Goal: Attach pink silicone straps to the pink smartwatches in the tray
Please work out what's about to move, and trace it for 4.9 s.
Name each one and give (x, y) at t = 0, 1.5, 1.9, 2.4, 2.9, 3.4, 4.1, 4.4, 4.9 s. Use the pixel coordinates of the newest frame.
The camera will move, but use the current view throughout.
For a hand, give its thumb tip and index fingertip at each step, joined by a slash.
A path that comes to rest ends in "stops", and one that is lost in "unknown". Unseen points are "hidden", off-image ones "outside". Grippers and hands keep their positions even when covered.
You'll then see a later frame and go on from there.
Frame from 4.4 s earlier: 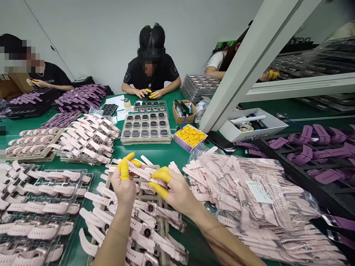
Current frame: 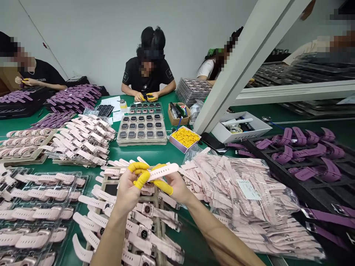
pink smartwatch with straps: (153, 176) (157, 180) (156, 178) (158, 182) (157, 187) (153, 181) (157, 179) (121, 183) (106, 187)
left hand: (149, 173)/(147, 168) (153, 175)/(151, 181) (155, 174)/(151, 180) (155, 180)/(149, 173) (158, 181)/(146, 178) (155, 181)/(146, 172) (159, 175)/(152, 173) (124, 180)/(127, 174) (109, 176)/(111, 177)
right hand: (154, 184)/(148, 173) (157, 187)/(153, 175) (156, 183)/(153, 172) (161, 190)/(154, 178) (162, 196)/(153, 183) (155, 188)/(150, 178) (162, 185)/(157, 174) (164, 196)/(163, 189) (169, 219)/(175, 215)

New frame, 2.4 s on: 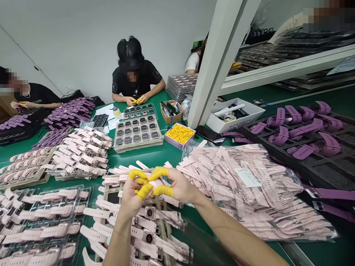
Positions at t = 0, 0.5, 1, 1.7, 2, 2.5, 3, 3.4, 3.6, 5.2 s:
pink smartwatch with straps: (153, 185) (153, 192) (149, 186) (152, 186) (114, 198) (105, 202) stops
pink smartwatch with straps: (150, 213) (150, 213) (150, 213) (150, 213) (150, 213) (150, 214) (149, 214) (142, 218) (157, 207) (157, 180)
left hand: (148, 184)/(144, 178) (150, 185)/(141, 183) (150, 185)/(141, 177) (152, 179)/(147, 177) (120, 189)/(124, 182) (109, 187)/(111, 186) (113, 191)/(114, 191) (113, 194)/(113, 194) (101, 203)/(105, 203) (145, 178)/(150, 163)
right hand: (154, 193)/(149, 182) (155, 199)/(147, 188) (150, 192)/(146, 182) (156, 188)/(151, 177) (161, 199)/(160, 192) (172, 220)/(177, 215) (164, 220)/(170, 220) (164, 217)/(156, 214) (171, 209)/(160, 199) (156, 170)/(150, 164)

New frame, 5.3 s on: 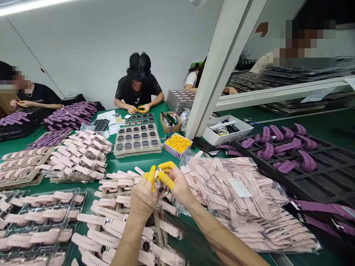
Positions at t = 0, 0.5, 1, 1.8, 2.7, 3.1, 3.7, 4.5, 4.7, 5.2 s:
pink smartwatch with straps: (160, 185) (159, 187) (158, 182) (149, 182) (146, 183) (145, 184) (157, 180) (148, 181) (152, 180) (156, 187)
left hand: (148, 185)/(156, 171) (149, 183)/(151, 179) (156, 184)/(159, 177) (121, 168)/(119, 174) (122, 169)/(120, 175) (126, 171)/(129, 172) (151, 183)/(150, 167) (141, 179)/(148, 185) (145, 178)/(146, 187) (155, 182)/(152, 187)
right hand: (159, 173)/(157, 169) (155, 175)/(156, 171) (153, 178)/(153, 174) (152, 188)/(149, 182) (149, 193)/(147, 187) (149, 191)/(147, 190) (161, 179)/(157, 170) (156, 187)/(152, 180) (157, 188)/(154, 178) (156, 192)/(151, 181)

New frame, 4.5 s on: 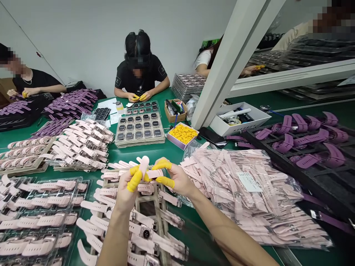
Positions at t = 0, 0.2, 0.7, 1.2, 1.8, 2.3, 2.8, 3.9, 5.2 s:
pink smartwatch with straps: (148, 174) (152, 173) (157, 180) (156, 177) (156, 184) (150, 187) (148, 189) (145, 210) (145, 210)
pink smartwatch with straps: hidden hidden hidden hidden hidden hidden (131, 219) (112, 235) (156, 188)
left hand: (141, 172)/(148, 178) (145, 172)/(147, 180) (155, 176)/(153, 180) (156, 172)/(152, 179) (159, 183)/(145, 177) (146, 181)/(144, 175) (138, 189)/(139, 180) (90, 238)/(100, 241) (147, 180)/(154, 168)
right hand: (157, 181)/(153, 173) (158, 181)/(155, 170) (157, 186)/(151, 173) (155, 183)/(151, 173) (162, 193)/(153, 180) (157, 195)/(149, 182) (158, 195)/(155, 191) (132, 230)/(132, 201) (161, 175)/(157, 168)

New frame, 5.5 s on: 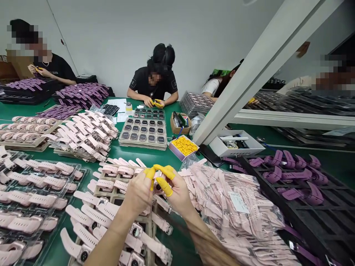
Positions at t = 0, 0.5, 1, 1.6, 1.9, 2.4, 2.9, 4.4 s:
pink smartwatch with straps: (158, 183) (156, 180) (150, 178) (145, 174) (146, 173) (148, 173) (159, 172) (160, 179)
left hand: (149, 180)/(156, 170) (149, 181)/(155, 173) (142, 170)/(149, 163) (124, 161)/(128, 159) (128, 162)/(132, 160) (130, 161)/(135, 159) (156, 178)/(155, 165) (157, 178)/(153, 183)
right hand: (157, 178)/(152, 170) (153, 176)/(151, 174) (150, 180)/(147, 172) (150, 183)/(149, 175) (150, 183)/(150, 175) (150, 183)/(147, 179) (165, 172)/(165, 165) (158, 188)/(154, 173)

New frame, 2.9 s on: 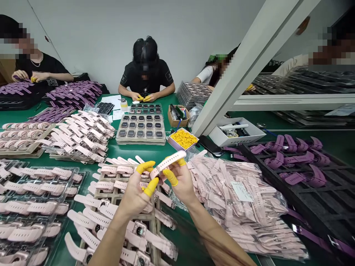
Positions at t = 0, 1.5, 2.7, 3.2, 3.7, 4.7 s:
pink smartwatch with straps: (158, 171) (160, 178) (164, 184) (157, 183) (157, 183) (119, 210)
left hand: (156, 177)/(154, 163) (157, 177)/(153, 182) (156, 185)/(146, 174) (152, 177)/(143, 174) (154, 180)/(148, 175) (121, 200)/(130, 203)
right hand: (165, 170)/(164, 162) (159, 187)/(153, 172) (162, 193)/(154, 182) (156, 193)/(151, 180) (156, 190)/(152, 176) (156, 193)/(150, 183)

